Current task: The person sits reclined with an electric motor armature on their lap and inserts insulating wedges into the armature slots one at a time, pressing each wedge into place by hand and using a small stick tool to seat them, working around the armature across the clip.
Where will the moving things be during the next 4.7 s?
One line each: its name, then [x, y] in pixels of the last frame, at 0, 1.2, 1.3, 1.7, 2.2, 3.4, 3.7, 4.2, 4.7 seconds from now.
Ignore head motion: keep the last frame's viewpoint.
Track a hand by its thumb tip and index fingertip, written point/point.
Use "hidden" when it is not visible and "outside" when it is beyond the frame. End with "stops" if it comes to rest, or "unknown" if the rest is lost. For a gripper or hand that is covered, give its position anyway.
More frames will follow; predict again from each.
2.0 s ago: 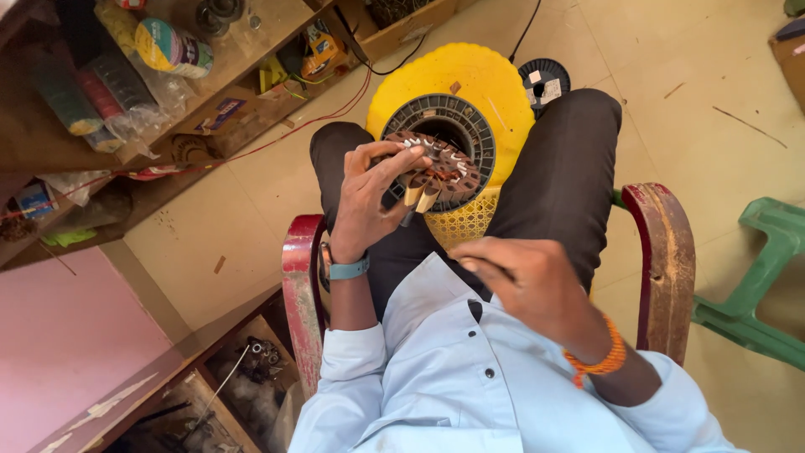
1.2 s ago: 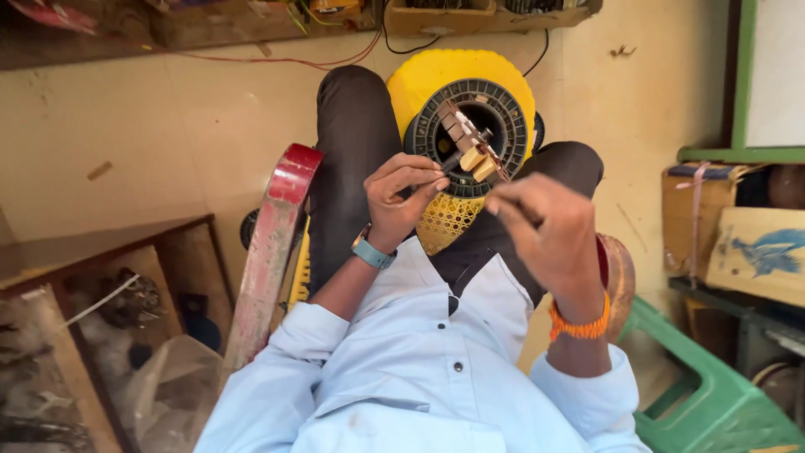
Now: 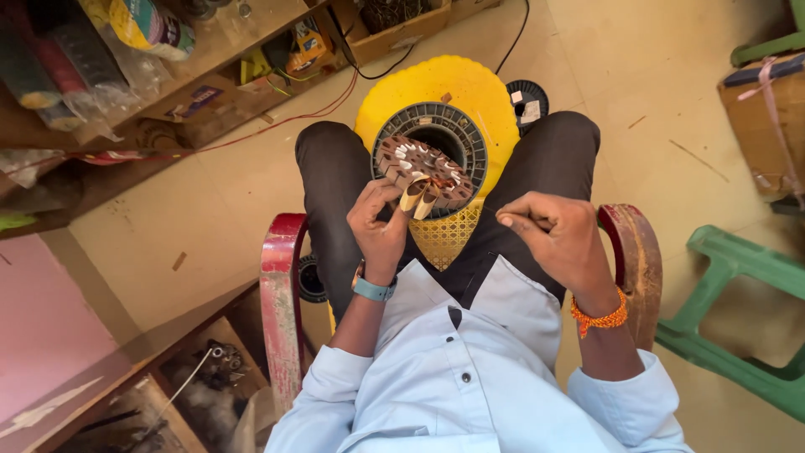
slotted motor armature: [424, 172] [427, 175] [429, 173] [426, 170] [435, 159] [421, 172] [417, 174] [424, 173] [429, 172]
thin copper winding wire: [484, 213] [420, 230] [408, 225] hidden hidden [469, 217] [474, 213] [475, 213] hidden
left hand: [408, 199]/[401, 192] [402, 191]/[422, 172] [406, 188]/[422, 170] [404, 179]/[398, 148] [426, 197]/[418, 188] [400, 197]/[395, 191] [391, 200]/[386, 193] [403, 201]/[427, 170] [409, 194]/[430, 172]
right hand: [507, 217]/[506, 211] [439, 259]/[427, 246] [425, 255]/[408, 241] [414, 220]/[406, 210] [446, 219]/[444, 216] [487, 222]/[488, 219] [490, 214]/[492, 213] [496, 218]/[495, 216] [432, 260]/[428, 243]

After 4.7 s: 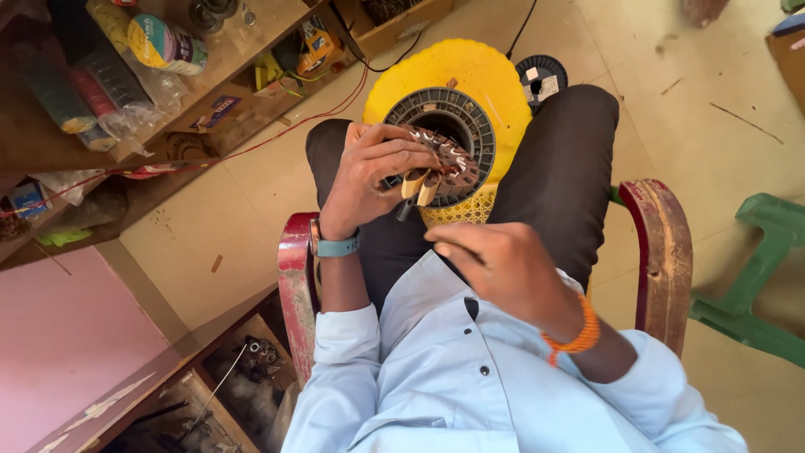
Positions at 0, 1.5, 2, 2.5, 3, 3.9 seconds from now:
slotted motor armature: [434, 161] [443, 147] [439, 156] [429, 163] [427, 161] [440, 148]
thin copper winding wire: hidden [489, 138] [497, 153] [513, 172] [453, 237] hidden
left hand: [417, 185]/[434, 160] [440, 179]/[435, 176] [428, 188]/[423, 183] [416, 194]/[400, 184] [428, 212]/[427, 212] [430, 180]/[423, 177]
right hand: [439, 250]/[435, 233] [496, 126]/[499, 124] [517, 149]/[514, 145] [553, 176]/[548, 171] [489, 256]/[479, 246] [445, 252]/[441, 239]

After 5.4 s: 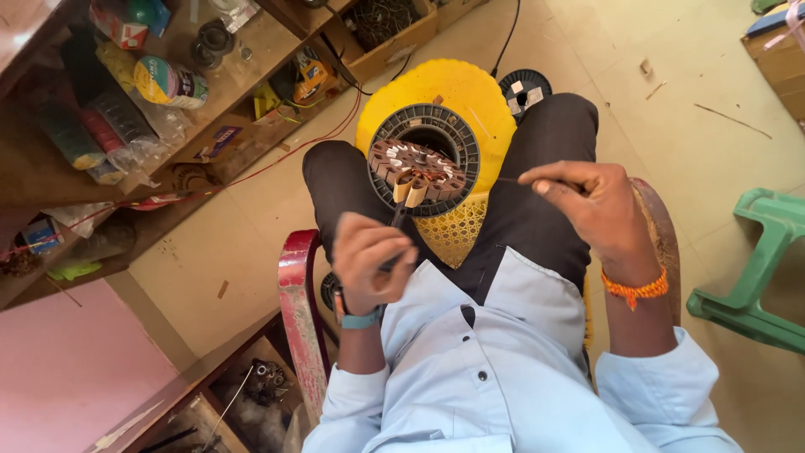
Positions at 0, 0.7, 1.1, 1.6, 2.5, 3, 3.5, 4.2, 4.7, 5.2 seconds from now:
slotted motor armature: [416, 170] [423, 167] [429, 164] [432, 160] [427, 171] [416, 175] [415, 180] [418, 179] [418, 178] [428, 171]
thin copper winding wire: [501, 180] hidden hidden [468, 145] [498, 194] [481, 206] [482, 210] [477, 198] [406, 234] hidden
left hand: [416, 238]/[405, 231] [430, 210]/[420, 214] [423, 196]/[418, 195] [422, 185]/[417, 185] [410, 206]/[389, 197] [388, 196]/[402, 171] [379, 203]/[403, 179] [381, 198]/[404, 184] [396, 190]/[412, 173] [403, 183]/[417, 155]
right hand: [537, 186]/[527, 180] [448, 262]/[432, 253] [459, 239]/[447, 229] [465, 122]/[468, 122] [525, 201]/[525, 203] [506, 207]/[505, 207] [508, 212]/[508, 211] [510, 206]/[502, 198] [429, 267]/[409, 254] [419, 237]/[395, 222]

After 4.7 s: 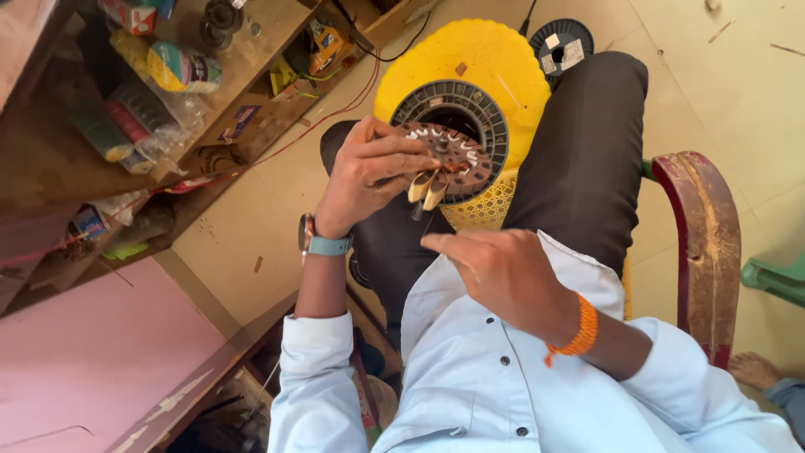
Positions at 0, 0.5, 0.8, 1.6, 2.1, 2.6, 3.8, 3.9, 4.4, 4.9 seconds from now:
slotted motor armature: [440, 161] [450, 154] [448, 150] [460, 133] [459, 142] [441, 155] [457, 140] [459, 137] [464, 137] [470, 124]
thin copper winding wire: [429, 223] hidden hidden [507, 110] [534, 148] [509, 196] hidden hidden [519, 176] [527, 173]
left hand: [417, 174]/[433, 158] [424, 167]/[438, 138] [434, 201]/[435, 188] [452, 162]/[449, 152] [455, 166]/[449, 156] [458, 218]/[450, 212] [472, 175]/[462, 169] [470, 172]/[462, 162] [470, 178]/[463, 168] [478, 169]/[471, 159]
right hand: [454, 256]/[432, 244] [442, 223]/[417, 209] [468, 220]/[439, 211] [515, 88]/[517, 86] [556, 143]/[552, 140] [536, 201]/[531, 197] [491, 199]/[481, 199] [443, 147]/[443, 145] [563, 182]/[550, 179] [457, 150]/[443, 150]

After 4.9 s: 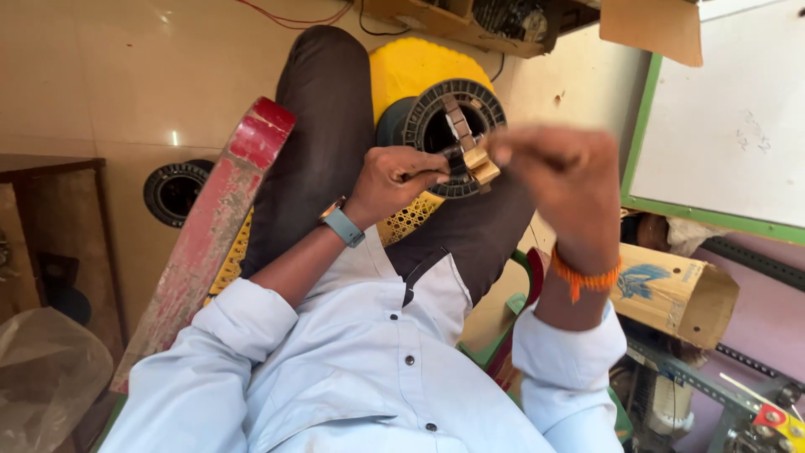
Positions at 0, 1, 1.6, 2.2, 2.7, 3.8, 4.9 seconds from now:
slotted motor armature: [467, 141] [426, 148] [436, 143] [451, 142] [443, 145] [445, 144] [445, 129]
thin copper winding wire: [491, 207] [485, 211] [418, 219] [482, 128] [483, 190] hidden hidden
left hand: [443, 178]/[443, 166] [400, 169]/[400, 156] [415, 190]/[418, 182] [423, 162]/[418, 162] [420, 158]/[421, 151] [429, 190]/[429, 184] [429, 180]/[431, 167]
right hand: [506, 154]/[496, 145] [513, 248]/[509, 235] [426, 263]/[421, 240] [495, 114]/[500, 116] [501, 208]/[496, 208] [430, 238]/[432, 222] [469, 153]/[461, 158]

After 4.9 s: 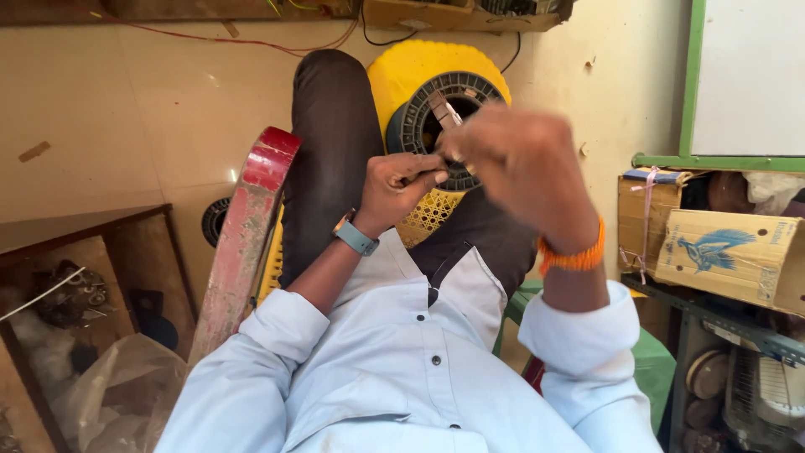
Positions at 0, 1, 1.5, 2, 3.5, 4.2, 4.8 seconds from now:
slotted motor armature: [449, 123] [432, 143] [446, 141] [449, 137] [446, 143] [438, 141] [440, 140]
thin copper winding wire: hidden [496, 183] hidden hidden [499, 150] [459, 215] [474, 165]
left hand: [441, 175]/[442, 163] [413, 187]/[409, 182] [440, 191]/[443, 185] [428, 171]/[424, 166] [424, 167]/[424, 154] [442, 209]/[447, 194] [414, 167]/[416, 161]
right hand: [466, 142]/[459, 149] [529, 195]/[520, 190] [450, 232]/[440, 222] [462, 232]/[463, 223] [523, 140]/[517, 139] [475, 243]/[475, 231] [436, 240]/[438, 221]

